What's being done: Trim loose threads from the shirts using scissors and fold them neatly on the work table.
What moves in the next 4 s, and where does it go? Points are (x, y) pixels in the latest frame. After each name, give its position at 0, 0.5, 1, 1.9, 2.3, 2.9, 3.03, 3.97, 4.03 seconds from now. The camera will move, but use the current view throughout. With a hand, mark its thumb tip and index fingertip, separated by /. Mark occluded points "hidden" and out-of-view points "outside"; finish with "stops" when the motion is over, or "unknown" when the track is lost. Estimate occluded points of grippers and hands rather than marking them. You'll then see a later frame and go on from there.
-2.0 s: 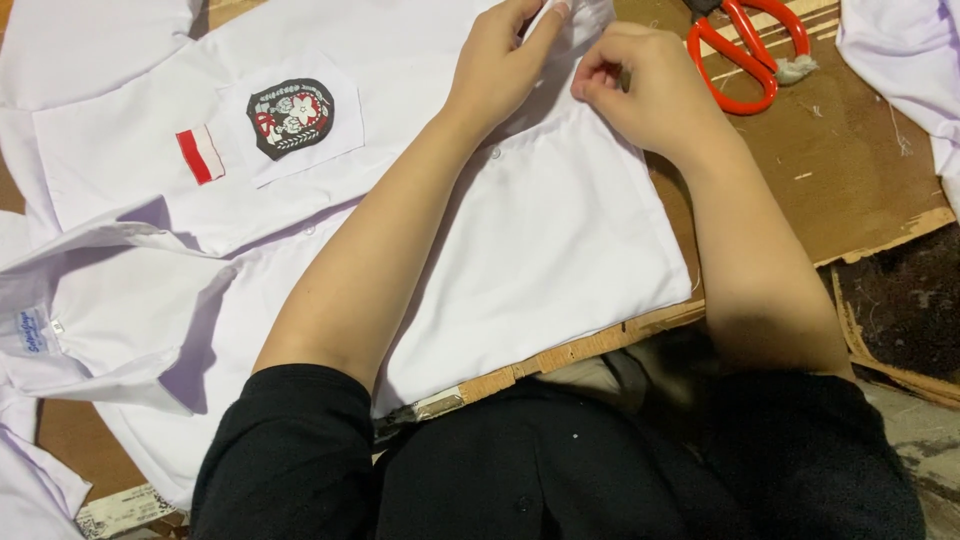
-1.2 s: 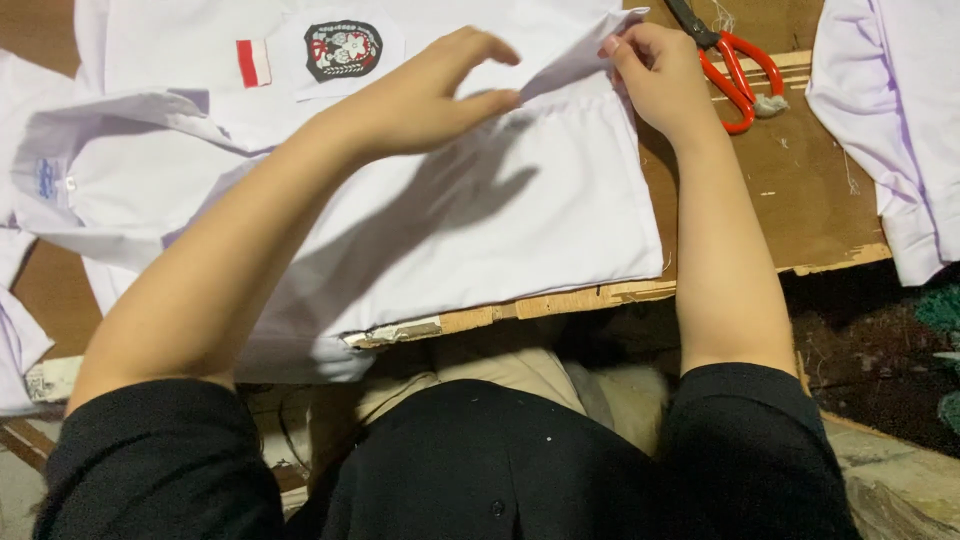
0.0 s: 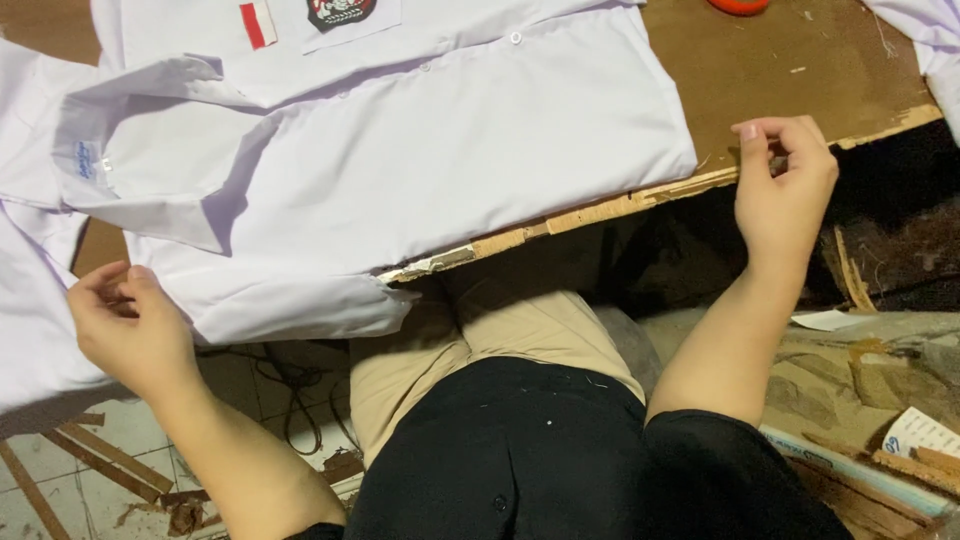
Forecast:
white shirt with badge and flag patch: (375, 98) (375, 98) (377, 72) (367, 77) (375, 85) (368, 92) (365, 91) (353, 101) (353, 101)
red-handled scissors: (738, 4) (738, 4) (738, 4) (738, 4) (738, 4) (738, 4) (738, 4) outside outside
left hand: (135, 274)/(123, 268) (380, 238)/(367, 217) (681, 158)/(705, 117) (630, 245)/(647, 232) (652, 174)/(640, 154) (571, 37)/(573, 48) (521, 6)/(521, 20) (482, 41)/(482, 32) (481, 43)/(481, 34)
right hand: (747, 128)/(730, 132) (707, 161)/(710, 168) (726, 135)/(719, 140) (631, 122)/(638, 125) (661, 117)/(662, 118) outside outside outside outside

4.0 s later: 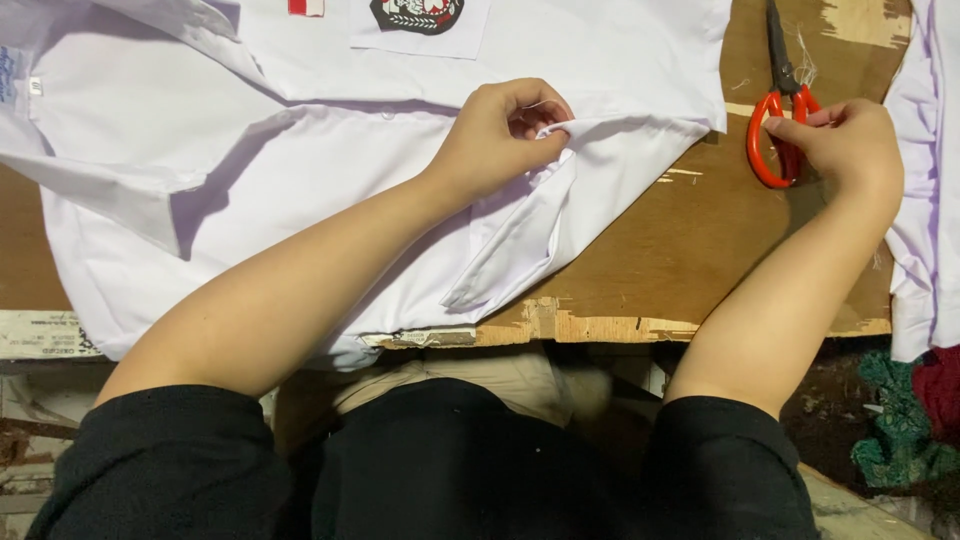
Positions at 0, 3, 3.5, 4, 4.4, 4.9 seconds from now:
red-handled scissors: (783, 99) (569, 155) (600, 129) (784, 121) (800, 117) (800, 117)
right hand: (766, 125)/(810, 136) (675, 118)/(594, 219) (733, 109)/(625, 160) (764, 111)/(824, 150) (746, 78)/(764, 63) (620, 129)/(620, 135)

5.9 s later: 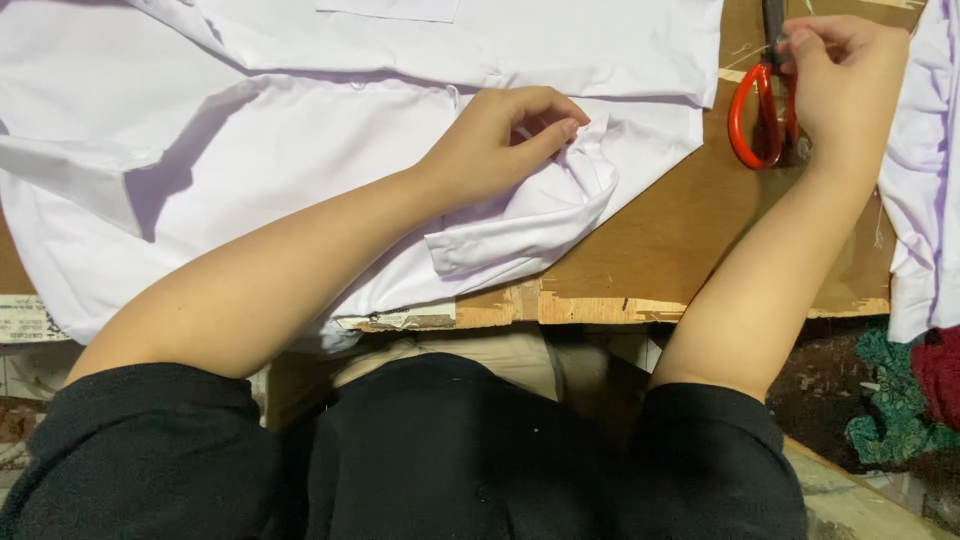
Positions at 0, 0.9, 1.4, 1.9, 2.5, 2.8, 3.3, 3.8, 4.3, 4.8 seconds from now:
white shirt with badge and flag patch: (365, 90) (346, 85) (346, 85) (346, 85) (346, 85) (338, 81) (338, 83) (353, 88) (347, 96) (336, 107)
left hand: (571, 126)/(585, 132) (487, 60)/(526, 69) (438, 15)/(476, 26) (440, 17)/(475, 28) (439, 19)/(477, 29) (436, 20)/(474, 28) (431, 13)/(469, 21) (497, 89)/(514, 79) (557, 185)/(538, 131) (542, 187)/(545, 115)
right hand: (803, 32)/(786, 24) (647, 167)/(653, 207) (525, 312)/(511, 270) (529, 121)/(532, 126) (682, 68)/(711, 84) (500, 362)/(493, 303) (599, 189)/(593, 190) (626, 118)/(654, 186) (731, 123)/(712, 162) (710, 267)/(701, 297)

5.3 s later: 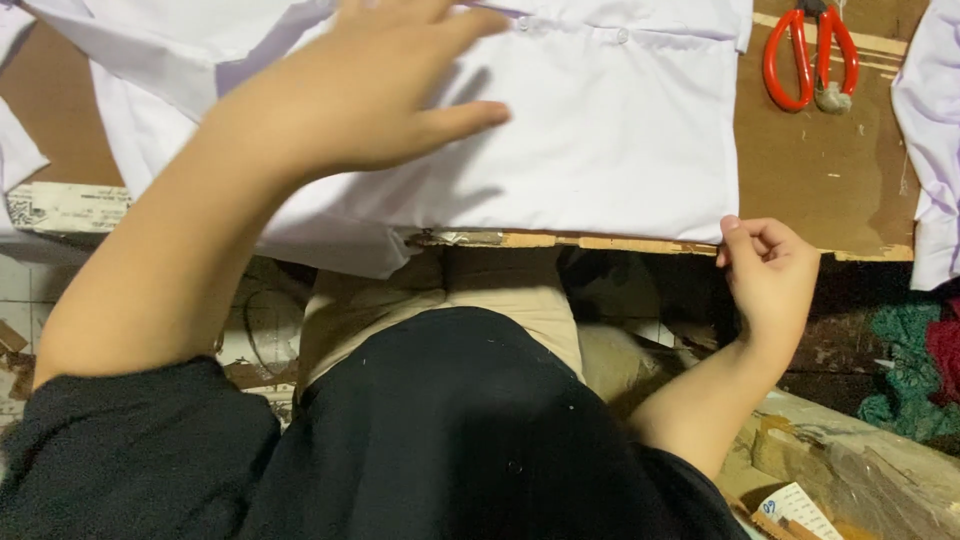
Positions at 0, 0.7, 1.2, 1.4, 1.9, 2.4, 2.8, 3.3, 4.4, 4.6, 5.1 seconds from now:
white shirt with badge and flag patch: (435, 67) (437, 69) (430, 72) (430, 79) (440, 86) (439, 89) (438, 87) (465, 69) (413, 130) (402, 129) (327, 111)
left hand: (501, 113)/(502, 19) (127, 146)/(122, 158) (146, 174)/(106, 141) (142, 177)/(93, 138) (118, 181)/(114, 153) (119, 178)/(115, 161) (121, 179)/(121, 162) (95, 238)/(80, 226) (318, 349)/(326, 309) (315, 353)/(327, 329) (214, 329)/(230, 340)
right hand: (732, 218)/(727, 250) (672, 211)/(679, 208) (655, 189)/(649, 194) (724, 219)/(748, 213) (736, 226)/(739, 237) (747, 215)/(739, 242) (725, 207)/(733, 240) (743, 216)/(739, 239) (656, 235)/(690, 229) (376, 354)/(362, 283) (377, 344)/(357, 277)

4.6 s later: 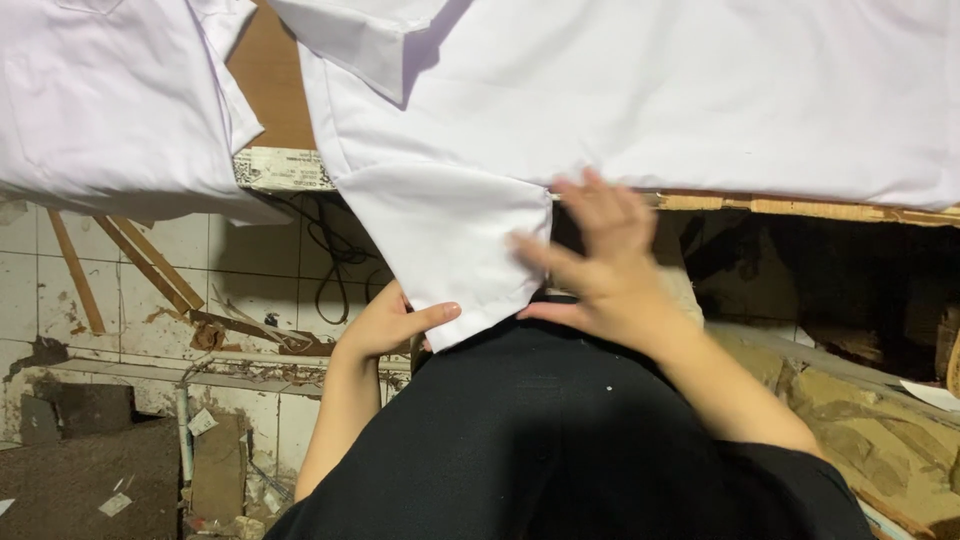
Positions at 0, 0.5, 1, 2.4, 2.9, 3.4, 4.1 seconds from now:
white shirt with badge and flag patch: (600, 60) (580, 14) (580, 14) outside outside outside outside
left hand: (457, 311)/(465, 290) (381, 278)/(389, 291) outside outside outside stops
right hand: (519, 313)/(511, 240) (528, 298)/(512, 231) outside outside outside outside outside

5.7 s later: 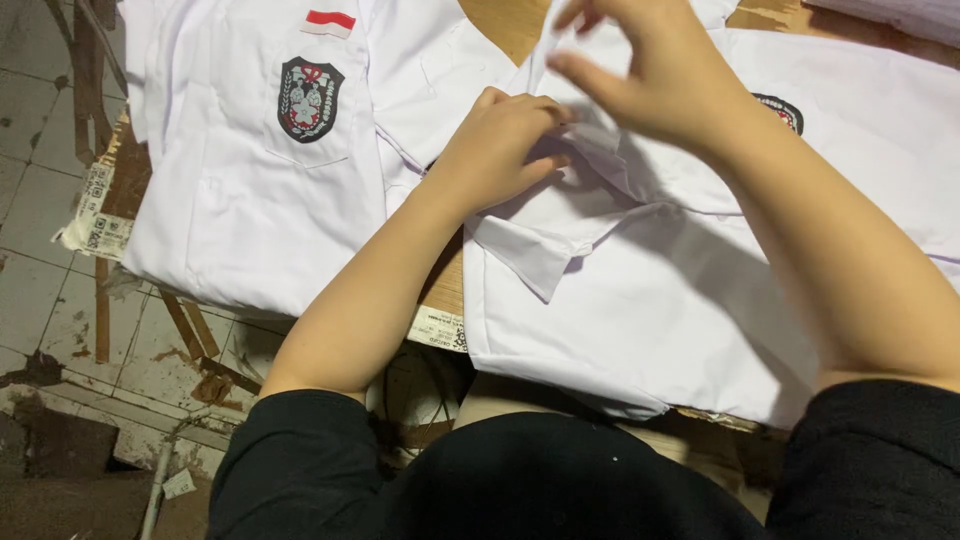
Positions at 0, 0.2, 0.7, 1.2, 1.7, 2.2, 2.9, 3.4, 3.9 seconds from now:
white shirt with badge and flag patch: (720, 225) (719, 221) (744, 226) (737, 214) (753, 211) stops
left hand: (561, 162)/(576, 127) (568, 152)/(569, 145) (567, 152)/(569, 128) (580, 149)/(594, 110) (599, 130)/(626, 99) (599, 132)/(602, 120) (609, 136)/(613, 123) (602, 136)/(605, 138) (588, 145)/(605, 145)
right hand: (567, 97)/(567, 78) (584, 247)/(622, 234) (590, 198)/(592, 196) (596, 176)/(603, 173) (610, 167)/(615, 148) (611, 164)/(613, 170) (614, 159)/(614, 171) (610, 158)/(619, 170) (606, 163)/(617, 175)

